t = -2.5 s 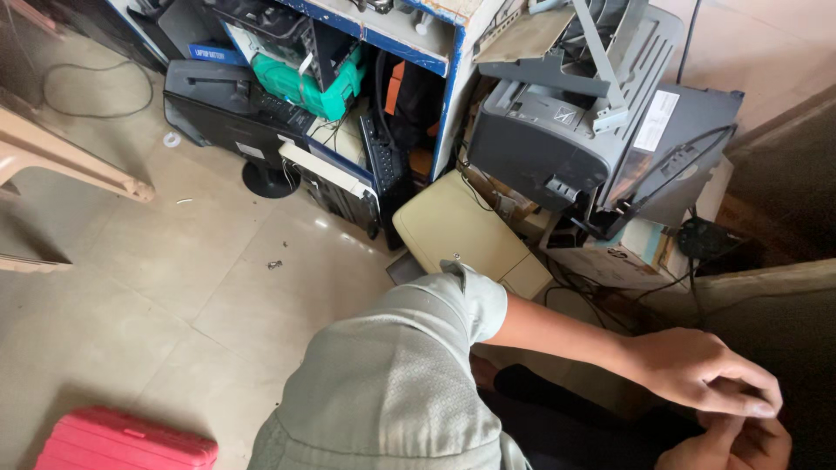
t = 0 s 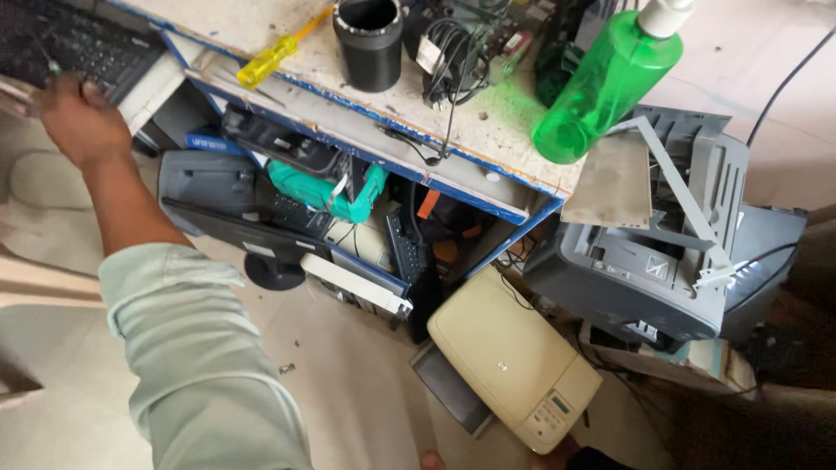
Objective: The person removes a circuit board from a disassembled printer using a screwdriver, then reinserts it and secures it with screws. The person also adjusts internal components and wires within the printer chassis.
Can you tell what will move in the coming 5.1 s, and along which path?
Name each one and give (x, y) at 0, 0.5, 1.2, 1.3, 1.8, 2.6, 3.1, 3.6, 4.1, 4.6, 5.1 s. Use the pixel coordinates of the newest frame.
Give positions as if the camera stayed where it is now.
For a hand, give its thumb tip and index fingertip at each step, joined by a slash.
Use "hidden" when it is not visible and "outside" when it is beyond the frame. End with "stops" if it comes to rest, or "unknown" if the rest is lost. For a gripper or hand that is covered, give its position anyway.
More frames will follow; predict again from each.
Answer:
green-handled screwdriver: (50, 63) (331, 254) outside outside outside outside outside outside outside outside outside
right hand: (587, 420)/(595, 422) outside outside outside outside outside outside outside outside outside outside

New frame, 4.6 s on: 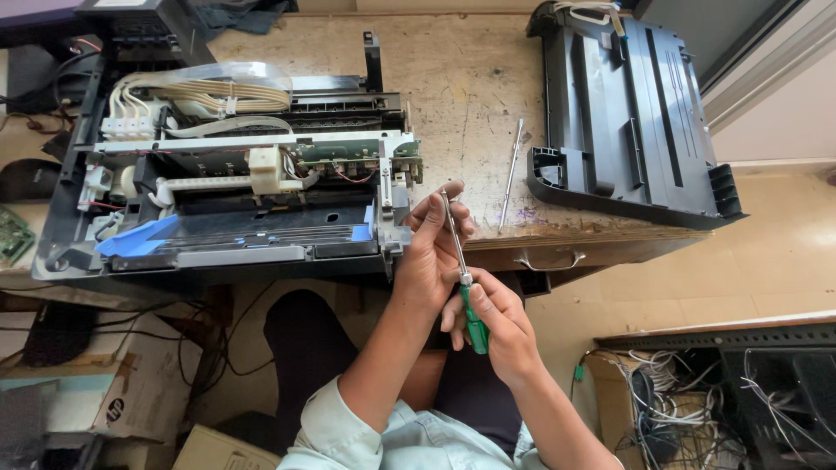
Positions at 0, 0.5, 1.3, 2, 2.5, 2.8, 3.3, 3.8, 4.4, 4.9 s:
green-handled screwdriver: (465, 278) (448, 253) (442, 236) (424, 239) (430, 238) (421, 232) (415, 244) (438, 251) (450, 144) (442, 145)
left hand: (435, 202)/(458, 191) (419, 203)/(444, 204) (409, 247)/(451, 224) (449, 345)/(412, 325) (440, 334)/(451, 322) (446, 335)/(463, 323) (447, 337)/(443, 330) (454, 346)/(429, 332) (318, 327)/(308, 323) (296, 196)/(279, 170)
right hand: (476, 285)/(447, 280) (458, 258)/(430, 257) (455, 240)/(427, 236) (447, 237)/(424, 256) (434, 241)/(420, 233) (435, 237)/(413, 217) (430, 240)/(411, 220) (449, 231)/(424, 222) (448, 169)/(458, 154) (436, 167)/(457, 149)

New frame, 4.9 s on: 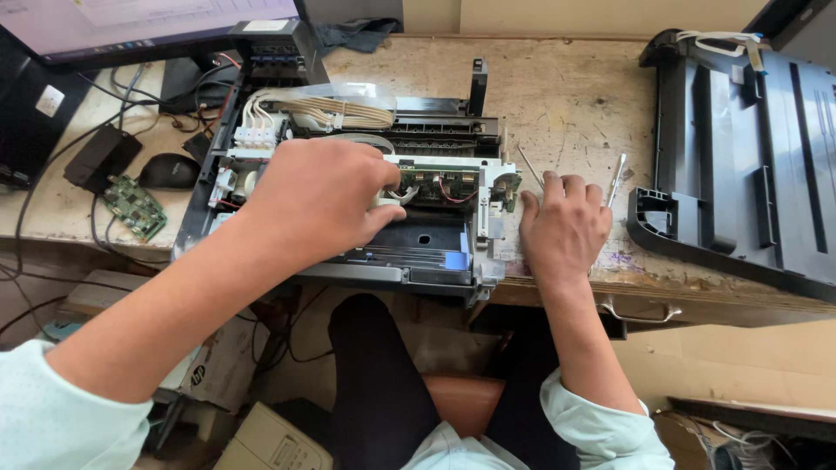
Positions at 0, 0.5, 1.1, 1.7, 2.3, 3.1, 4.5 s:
green-handled screwdriver: (536, 172) (530, 192) (530, 193) (530, 190) (529, 187) (531, 185) (585, 250)
left hand: (396, 216)/(383, 189) (400, 186)/(389, 182) (409, 198)/(394, 183) (407, 205)/(389, 190) (403, 191)/(390, 185) (409, 202)/(390, 193) (410, 204)/(396, 194)
right hand: (526, 195)/(551, 178) (522, 195)/(544, 179) (522, 196)/(544, 182) (522, 197)/(543, 182) (522, 202)/(543, 184) (520, 203)/(545, 184) (560, 257)/(570, 209)

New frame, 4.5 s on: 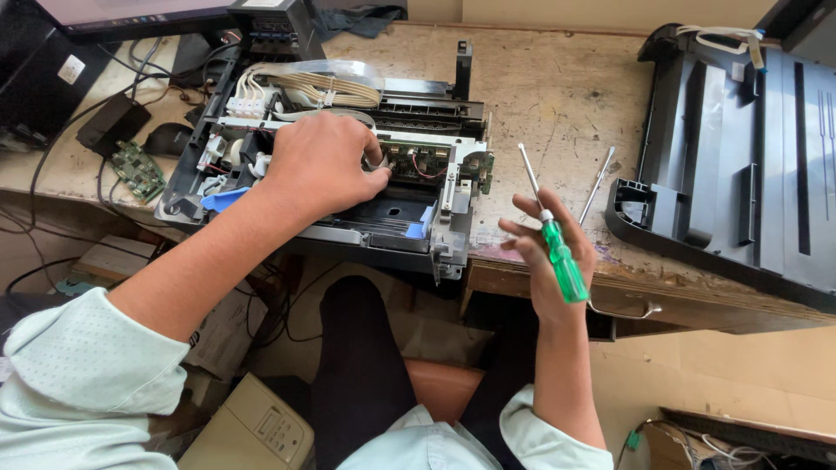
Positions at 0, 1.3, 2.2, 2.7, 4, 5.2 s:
green-handled screwdriver: (551, 230) (519, 199) (517, 201) (517, 200) (506, 166) (501, 171)
open printer chassis: (333, 163) (347, 160) (349, 158) (351, 159) (354, 162) (357, 161)
left hand: (383, 175)/(371, 165) (376, 165)/(367, 161) (376, 164)/(365, 161) (377, 163)/(368, 158) (372, 160)/(369, 158) (386, 160)/(370, 155)
right hand: (524, 236)/(541, 190) (486, 195)/(506, 179) (482, 202)/(506, 182) (479, 204)/(506, 181) (481, 160)/(488, 140) (478, 166)/(490, 140)

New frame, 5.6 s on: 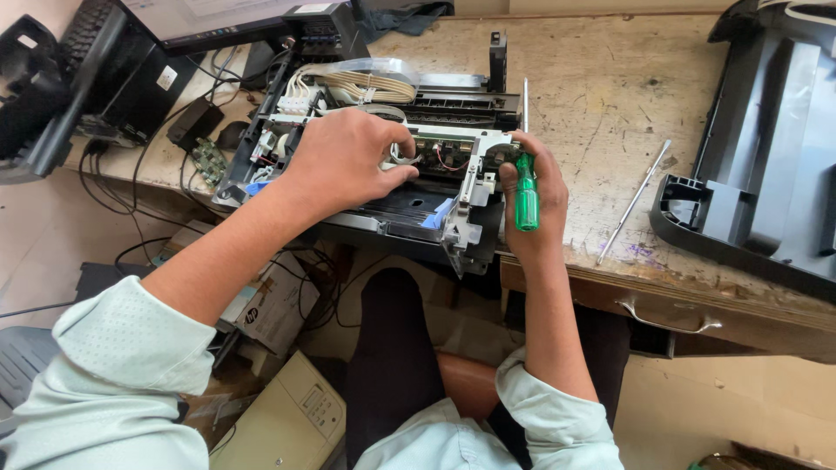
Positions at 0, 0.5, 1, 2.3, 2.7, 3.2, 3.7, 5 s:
left hand: (413, 172)/(403, 158) (407, 158)/(402, 156) (408, 155)/(406, 153) (407, 154)/(406, 153) (411, 152)/(406, 149) (409, 152)/(406, 152) (411, 161)/(404, 152) (397, 168)/(384, 180)

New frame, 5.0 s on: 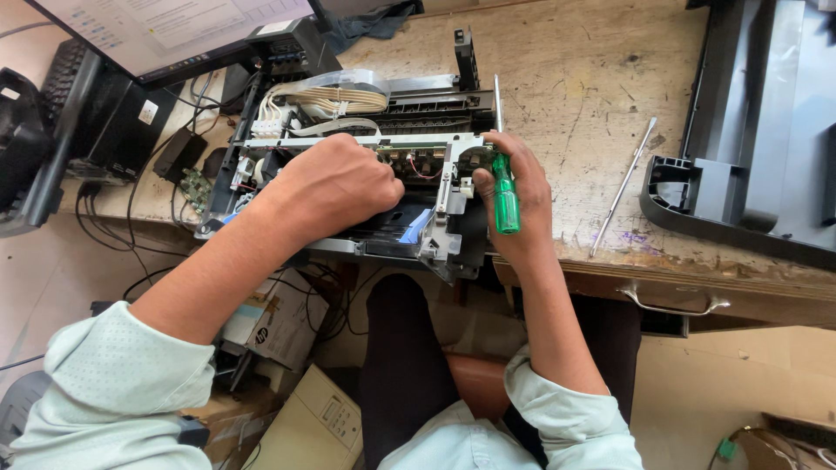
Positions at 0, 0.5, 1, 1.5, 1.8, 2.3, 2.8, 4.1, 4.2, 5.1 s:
green-handled screwdriver: (502, 167) (523, 171) (489, 207) stops
left hand: (374, 182)/(361, 196) (313, 158)/(314, 155) (272, 154)/(282, 156) (258, 156)/(268, 157) (264, 158)/(270, 159) (262, 161)/(268, 159) (267, 160)/(272, 161) (270, 156)/(278, 160) (273, 159)/(280, 162) (342, 159)/(353, 154)
right hand: (469, 168)/(487, 134) (507, 170)/(510, 137) (536, 190)/(525, 169) (395, 191)/(375, 184) (394, 183)/(390, 179) (386, 182)/(378, 181) (389, 185)/(383, 182) (393, 188)/(393, 180) (386, 194)/(393, 176) (526, 217)/(493, 196)

